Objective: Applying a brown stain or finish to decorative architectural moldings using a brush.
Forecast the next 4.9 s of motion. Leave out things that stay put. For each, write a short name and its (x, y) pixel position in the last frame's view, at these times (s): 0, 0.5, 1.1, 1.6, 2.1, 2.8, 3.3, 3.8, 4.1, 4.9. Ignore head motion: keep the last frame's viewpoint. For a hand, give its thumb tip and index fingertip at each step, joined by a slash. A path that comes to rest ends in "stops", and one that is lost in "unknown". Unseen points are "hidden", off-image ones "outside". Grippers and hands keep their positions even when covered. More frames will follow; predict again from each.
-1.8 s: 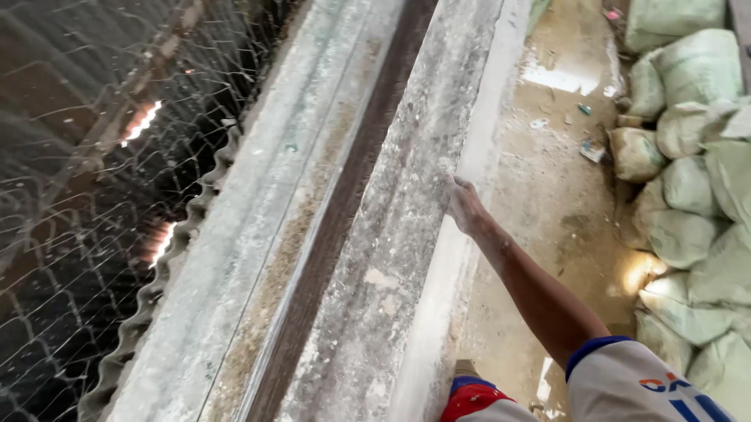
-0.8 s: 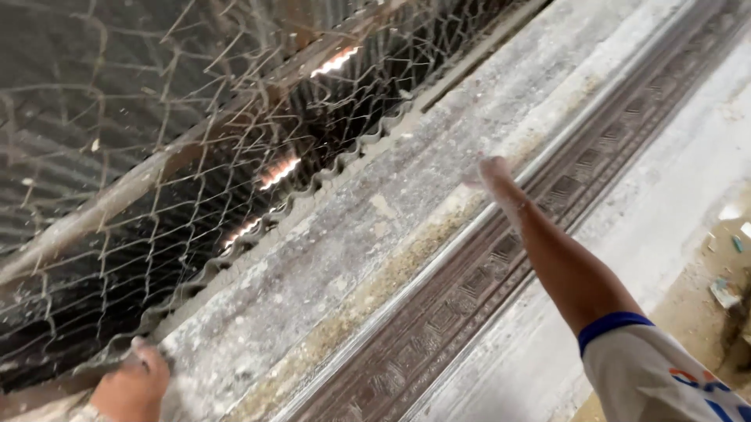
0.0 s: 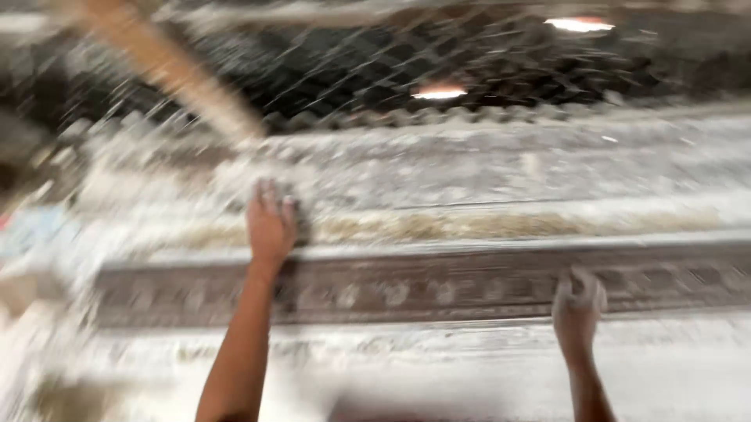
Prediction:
long brown patterned cornice mold: (493, 285) (439, 271) (482, 273) (481, 219) (566, 206) (481, 193) (356, 171) stops
small white plastic scoop: (29, 291) (29, 291) (29, 291) (29, 291) (29, 291) (29, 291) (29, 291) (29, 291) (29, 291) (34, 272)
left hand: (285, 202)/(268, 180) (138, 299)/(111, 289) (104, 275)/(89, 271) (248, 247)/(234, 207) (300, 204)/(284, 192) (310, 178)/(298, 149) (274, 242)/(251, 217) (29, 316)/(25, 317) (37, 283)/(44, 284) (18, 274)/(5, 278)
right hand: (565, 282)/(573, 272) (484, 310)/(508, 301) (492, 298)/(500, 293) (485, 204)/(494, 217) (639, 209)/(665, 198) (556, 203)/(583, 195) (503, 236)/(533, 220) (280, 297)/(278, 272) (99, 331)/(107, 295) (60, 289)/(66, 263)

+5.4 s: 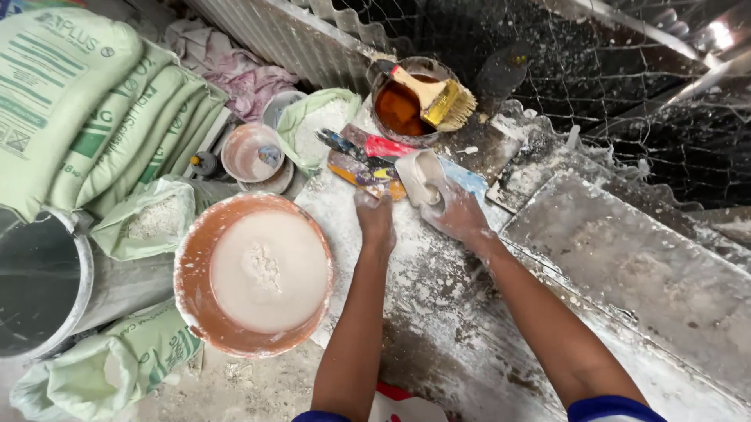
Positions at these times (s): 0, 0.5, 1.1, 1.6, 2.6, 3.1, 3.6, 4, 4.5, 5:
orange plastic scraper: (370, 179) (388, 278) (359, 395) (411, 359) (569, 406) (550, 396) (515, 306) (608, 382) (562, 344) (665, 405)
left hand: (388, 198)/(374, 187) (388, 310)/(371, 292) (352, 373)/(348, 353) (405, 334)/(397, 314) (551, 372)/(555, 353) (528, 369)/(538, 356) (489, 317)/(487, 303) (579, 363)/(574, 354) (549, 316)/(549, 301) (631, 368)/(627, 357)
right hand: (420, 212)/(429, 186) (415, 224)/(428, 197) (401, 365)/(401, 345) (518, 415)/(540, 396) outside outside outside outside outside outside

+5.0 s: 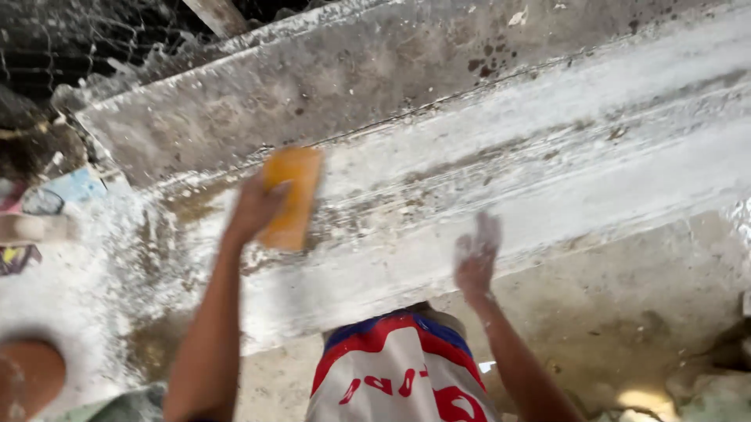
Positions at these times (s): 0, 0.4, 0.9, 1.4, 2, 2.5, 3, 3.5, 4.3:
orange plastic scraper: (290, 197) (445, 141) (277, 272) (483, 167) (387, 297) (438, 268) (604, 230) (419, 216) (389, 180)
left hand: (291, 188)/(290, 181) (427, 143)/(422, 144) (283, 256)/(276, 242) (466, 196)/(475, 179) (379, 313)/(402, 306) (438, 282)/(459, 278) (608, 244)/(601, 242) (423, 201)/(408, 190) (385, 171)/(375, 148)
right hand: (462, 241)/(473, 222) (502, 213)/(519, 187) (498, 209)/(515, 183) (570, 225)/(591, 204) (575, 277)/(552, 264) (588, 293)/(560, 275) (639, 255)/(634, 244) (656, 189)/(672, 172) (639, 177)/(663, 162)

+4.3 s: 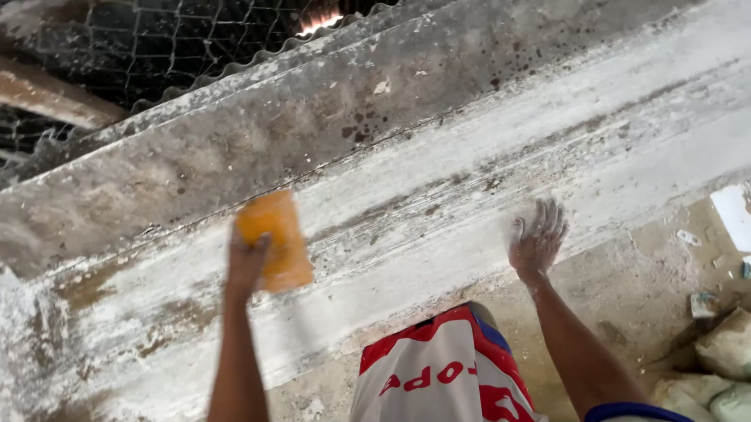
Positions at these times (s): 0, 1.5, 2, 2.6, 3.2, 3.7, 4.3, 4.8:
orange plastic scraper: (275, 241) (563, 186) (454, 245) (650, 106) (666, 174) (578, 137) outside (641, 135)
left hand: (269, 233)/(257, 211) (567, 185)/(540, 162) (452, 242)/(433, 225) (651, 101)/(619, 81) (666, 174)/(631, 163) (583, 131)/(561, 125) outside (636, 144)/(649, 138)
right hand: (517, 219)/(541, 202) (633, 172)/(642, 146) (678, 169)/(689, 149) (684, 167)/(693, 144) outside outside outside outside

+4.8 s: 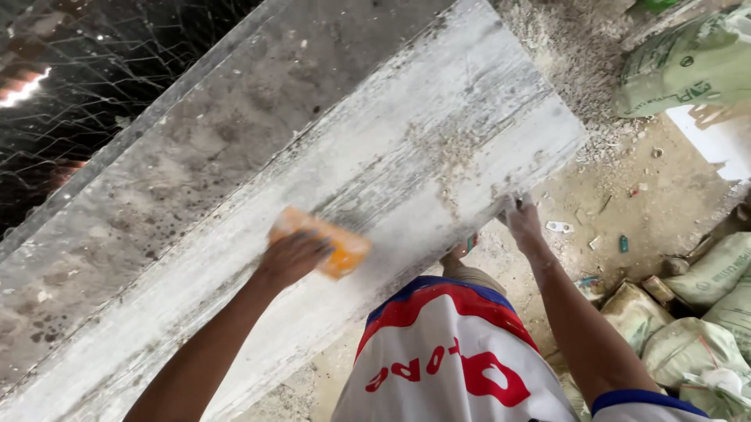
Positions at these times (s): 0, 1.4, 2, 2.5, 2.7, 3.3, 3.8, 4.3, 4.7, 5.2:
orange plastic scraper: (320, 243) (404, 205) (570, 124) (564, 102) (602, 78) (393, 157) (497, 59) (394, 88) (518, 83) (279, 383)
left hand: (318, 253)/(330, 244) (412, 218)/(428, 208) (557, 141)/(588, 133) (571, 121)/(586, 113) (597, 93)/(617, 85) (388, 171)/(405, 166) (482, 85)/(491, 61) (415, 98)/(403, 98) (511, 80)/(496, 66) (283, 397)/(279, 389)
right hand: (508, 194)/(508, 190) (531, 181)/(544, 162) (534, 166)/(534, 166) (614, 132)/(620, 135) (588, 140)/(600, 138) (547, 138)/(569, 125) (549, 133)/(575, 119) (557, 129)/(579, 118) (544, 141)/(563, 127) (422, 189)/(424, 183)

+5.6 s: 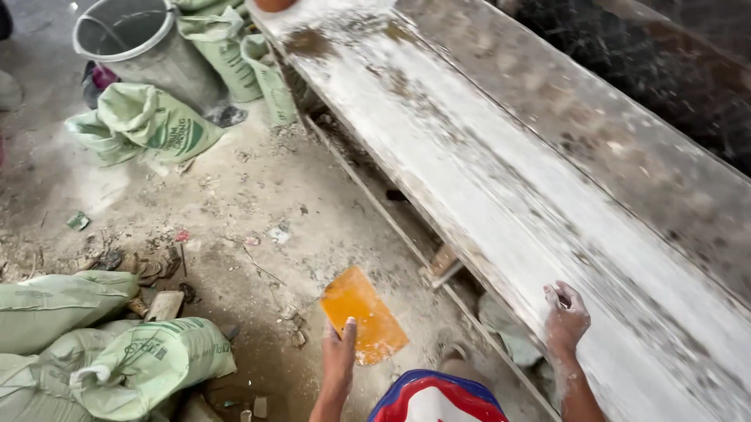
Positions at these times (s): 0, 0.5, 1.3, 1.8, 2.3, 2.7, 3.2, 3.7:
orange plastic scraper: (363, 315) (313, 181) outside outside outside outside outside outside
left hand: (352, 321)/(350, 310) (302, 198)/(297, 197) outside outside outside outside outside outside
right hand: (550, 288)/(560, 283) (433, 147)/(437, 146) (344, 17)/(349, 20) outside outside outside (349, 2)/(354, 5) (345, 2)/(353, 6)

